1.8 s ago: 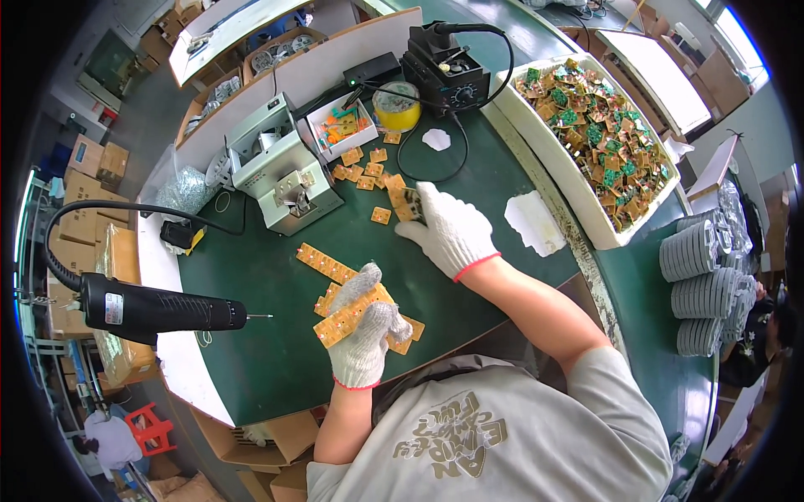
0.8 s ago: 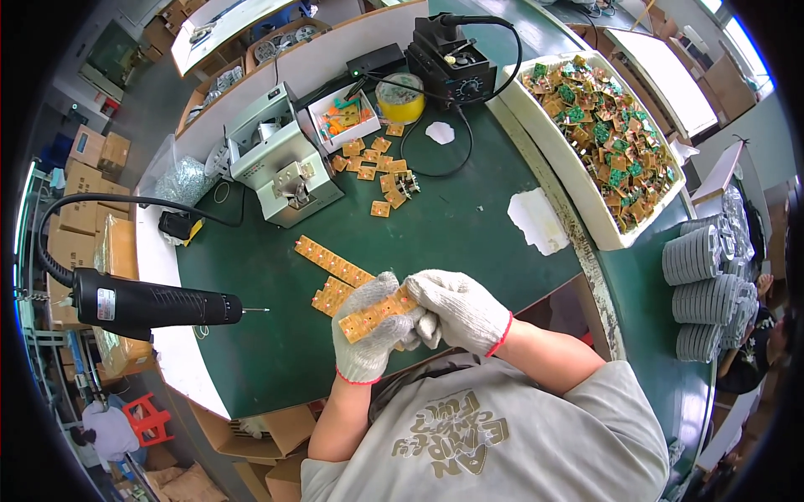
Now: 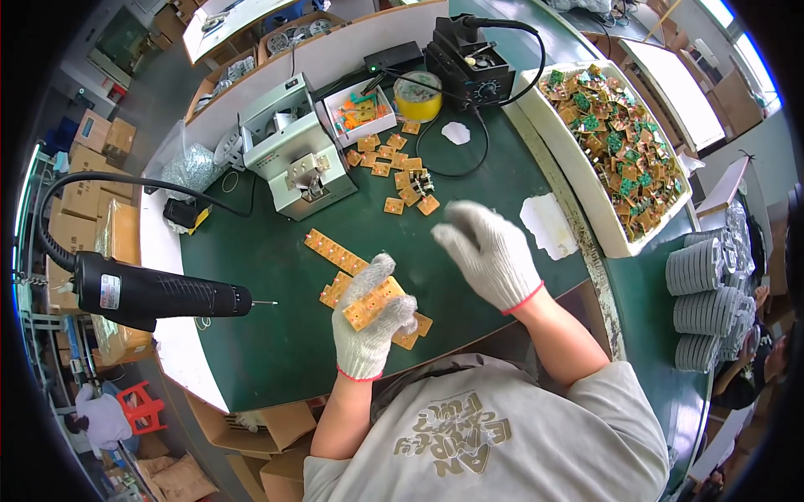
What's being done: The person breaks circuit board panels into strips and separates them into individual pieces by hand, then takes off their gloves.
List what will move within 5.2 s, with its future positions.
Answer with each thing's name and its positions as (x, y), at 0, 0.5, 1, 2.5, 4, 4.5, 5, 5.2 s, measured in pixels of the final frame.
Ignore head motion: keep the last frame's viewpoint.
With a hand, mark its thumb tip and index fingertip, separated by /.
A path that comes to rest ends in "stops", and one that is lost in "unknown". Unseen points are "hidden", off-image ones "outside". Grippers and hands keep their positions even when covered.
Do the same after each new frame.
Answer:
orange circuit board strip: (373, 302) (402, 304) (402, 303) (402, 295) hidden hidden hidden hidden
orange circuit board strip: (342, 286) (342, 286) (342, 286) (342, 286) (389, 265) (376, 315) stops
small orange circuit board piece: hidden hidden hidden (426, 282) (465, 193) stops
left hand: (407, 309)/(384, 266) (426, 323)/(403, 274) (412, 322)/(395, 280) (424, 305)/(406, 268) (404, 331)/(393, 316) (417, 324)/(395, 277) (419, 321)/(407, 278) (417, 319)/(407, 276)
right hand: (443, 240)/(449, 223) (433, 284)/(423, 295) (432, 289)/(416, 298) (435, 276)/(422, 286) (441, 299)/(448, 266) (450, 270)/(435, 284) (442, 268)/(436, 292) (441, 267)/(438, 289)

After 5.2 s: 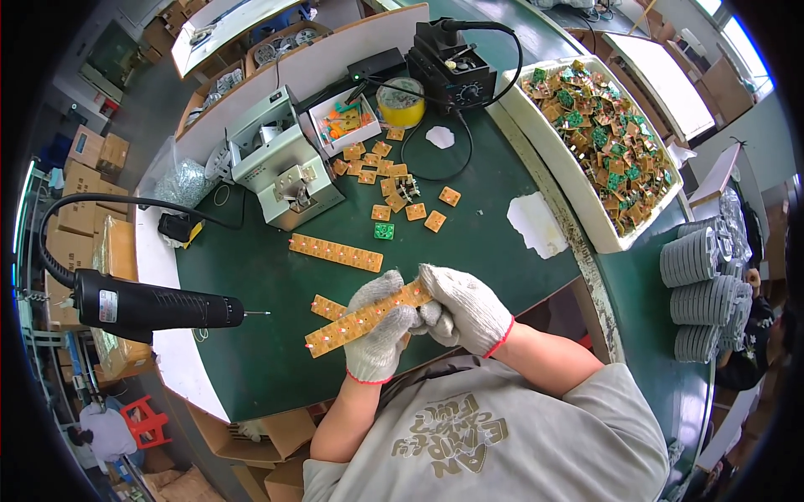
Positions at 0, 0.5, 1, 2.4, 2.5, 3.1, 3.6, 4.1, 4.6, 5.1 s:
orange circuit board strip: (368, 319) (357, 324) (354, 326) (360, 317) (369, 319) (372, 318) (368, 311) (384, 315) (365, 301) (394, 300)
left hand: (407, 323)/(395, 281) (400, 314)/(381, 276) (405, 313)/(379, 274) (399, 304)/(379, 265) (412, 313)/(389, 269) (400, 324)/(389, 276) (404, 313)/(377, 267) (412, 328)/(396, 279) (398, 304)/(381, 266) (418, 319)/(398, 272)
right hand: (429, 271)/(427, 293) (423, 246)/(441, 251) (424, 231)/(447, 208) (436, 229)/(444, 229) (423, 263)/(425, 270) (425, 276)/(418, 302) (428, 244)/(432, 241) (418, 288)/(413, 309) (433, 253)/(446, 252) (420, 275)/(419, 294)

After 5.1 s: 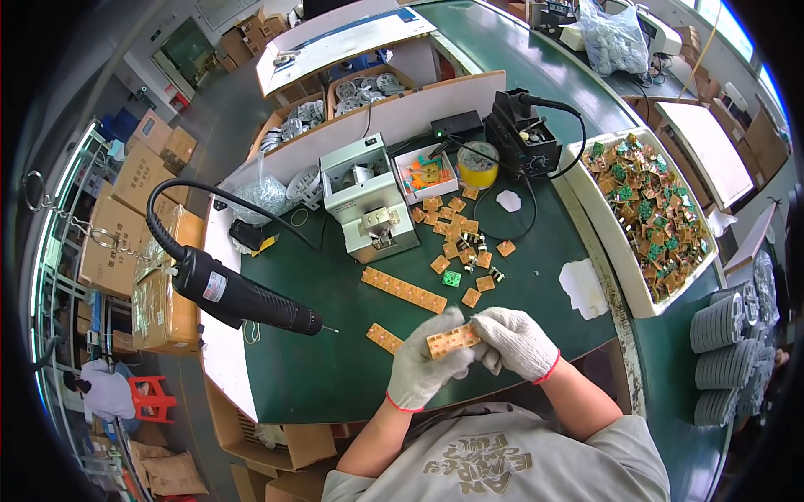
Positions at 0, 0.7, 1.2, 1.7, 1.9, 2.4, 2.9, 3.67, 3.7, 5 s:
orange circuit board strip: (389, 343) (389, 343) (389, 343) (389, 343) (389, 343) (389, 343) (389, 343) (421, 354) (425, 351) (463, 275)
left hand: (471, 358)/(460, 316) (457, 360)/(463, 321) (460, 368)/(459, 325) (461, 359)/(450, 316) (471, 362)/(460, 321) (473, 355)/(464, 318) (466, 328)/(457, 295) (396, 338)/(379, 317) (395, 343)/(378, 322) (461, 320)/(445, 279)
right hand: (479, 320)/(475, 337) (477, 323)/(471, 341) (479, 328)/(469, 342) (491, 298)/(493, 306) (478, 321)/(476, 337) (479, 323)/(470, 340) (498, 296)/(501, 296) (443, 375)/(451, 350) (449, 371)/(456, 345) (506, 324)/(518, 285)

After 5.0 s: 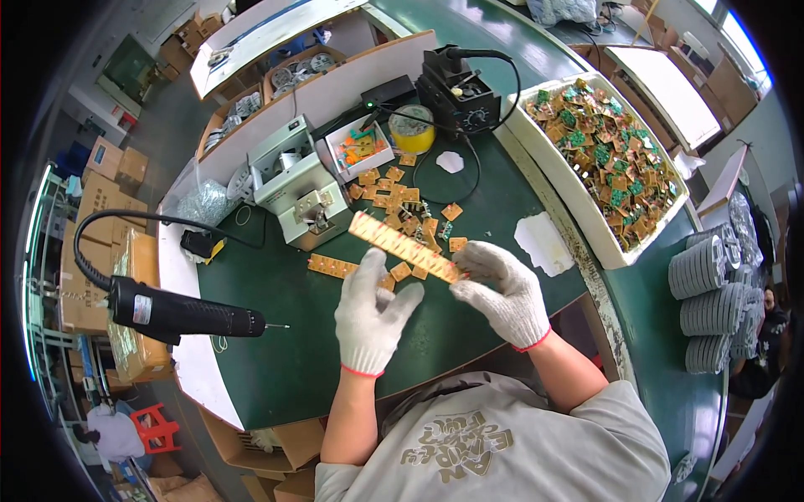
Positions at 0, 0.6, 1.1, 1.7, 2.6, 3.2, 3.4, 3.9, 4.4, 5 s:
orange circuit board strip: (404, 247) (374, 344) (384, 339) (378, 328) (384, 336) (384, 337) (394, 338) (390, 339) (386, 333) (397, 335)
small orange circuit board piece: hidden hidden hidden (433, 296) (443, 268) stops
left hand: (413, 294)/(388, 254) (414, 345)/(403, 309) (418, 339)/(411, 305) (398, 320)/(395, 287) (412, 345)/(411, 298) (415, 333)/(407, 290) (428, 345)/(410, 297) (418, 347)/(415, 299) (420, 335)/(403, 291) (414, 351)/(403, 306)
right hand: (460, 294)/(467, 249) (434, 297)/(437, 326) (441, 290)/(438, 322) (440, 281)/(440, 310) (431, 300)/(429, 327) (434, 295)/(433, 314) (430, 302)/(433, 324) (434, 300)/(431, 322) (431, 296)/(432, 298) (430, 310)/(429, 331)

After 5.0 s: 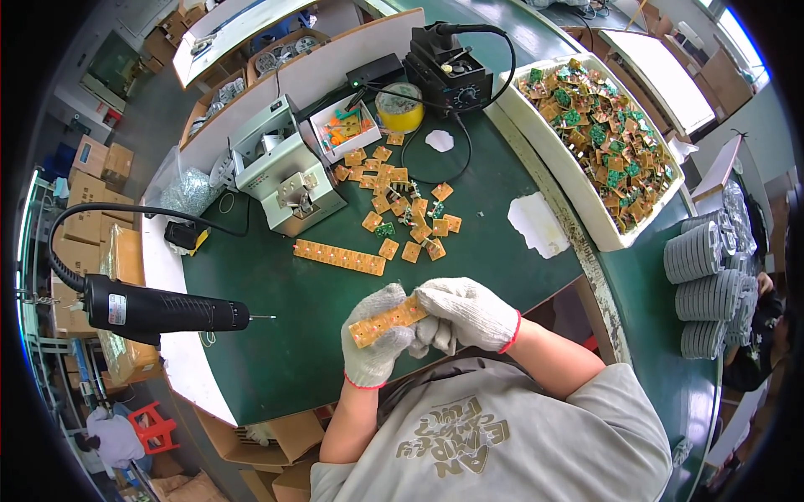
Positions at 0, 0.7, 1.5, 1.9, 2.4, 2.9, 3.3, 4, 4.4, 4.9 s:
orange circuit board strip: (388, 321) (381, 308) (392, 313) (391, 310) (405, 312) (409, 301) hidden hidden hidden hidden
orange circuit board strip: (339, 257) (339, 257) (339, 257) (339, 257) (339, 257) (339, 257) (339, 257) (346, 266) (356, 295) (354, 324)
left hand: (407, 338)/(394, 290) (409, 315)/(388, 273) (409, 334)/(398, 283) (417, 326)/(391, 278) (423, 330)/(395, 280) (426, 309)/(405, 270) (399, 218)/(364, 200) (333, 264)/(325, 248) (346, 307)/(334, 286) (409, 342)/(402, 306)
right hand: (422, 294)/(421, 317) (443, 236)/(447, 234) (425, 285)/(422, 305) (435, 259)/(438, 265) (420, 293)/(424, 314) (436, 272)/(433, 296) (432, 220)/(450, 202) (425, 250)/(441, 205) (398, 327)/(407, 288) (413, 330)/(415, 299)

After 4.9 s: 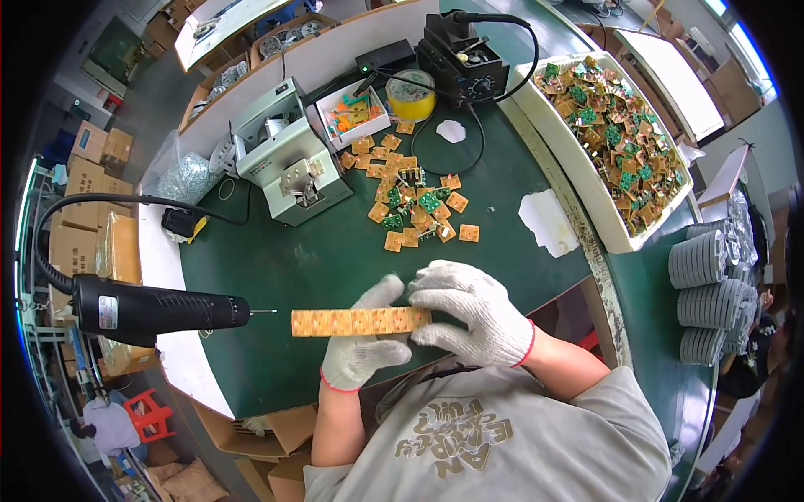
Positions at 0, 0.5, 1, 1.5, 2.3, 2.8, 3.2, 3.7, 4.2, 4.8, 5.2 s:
orange circuit board strip: (361, 323) (375, 337) (375, 326) (363, 325) (364, 324) (382, 314) (379, 315) (386, 311) (385, 310) (396, 313) (376, 304)
small orange circuit board piece: hidden hidden hidden hidden (418, 281) (425, 250) (425, 250) (425, 250) (425, 250) (425, 250) hidden
left hand: (415, 339)/(409, 302) (419, 340)/(412, 295) (403, 329)/(402, 280) (399, 320)/(381, 269) (394, 320)/(389, 274) (411, 319)/(402, 272) (387, 321)/(388, 277) (408, 318)/(395, 270) (393, 319)/(391, 274) (418, 324)/(403, 274) (397, 313)/(377, 268)
right hand: (420, 328)/(423, 296) (435, 291)/(433, 315) (433, 283)/(425, 308) (440, 223)/(424, 252) (431, 260)/(417, 282) (422, 283)/(417, 302) (433, 270)/(415, 291) (433, 268)/(416, 283) (432, 270)/(425, 293) (418, 288)/(411, 301) (434, 249)/(413, 263)

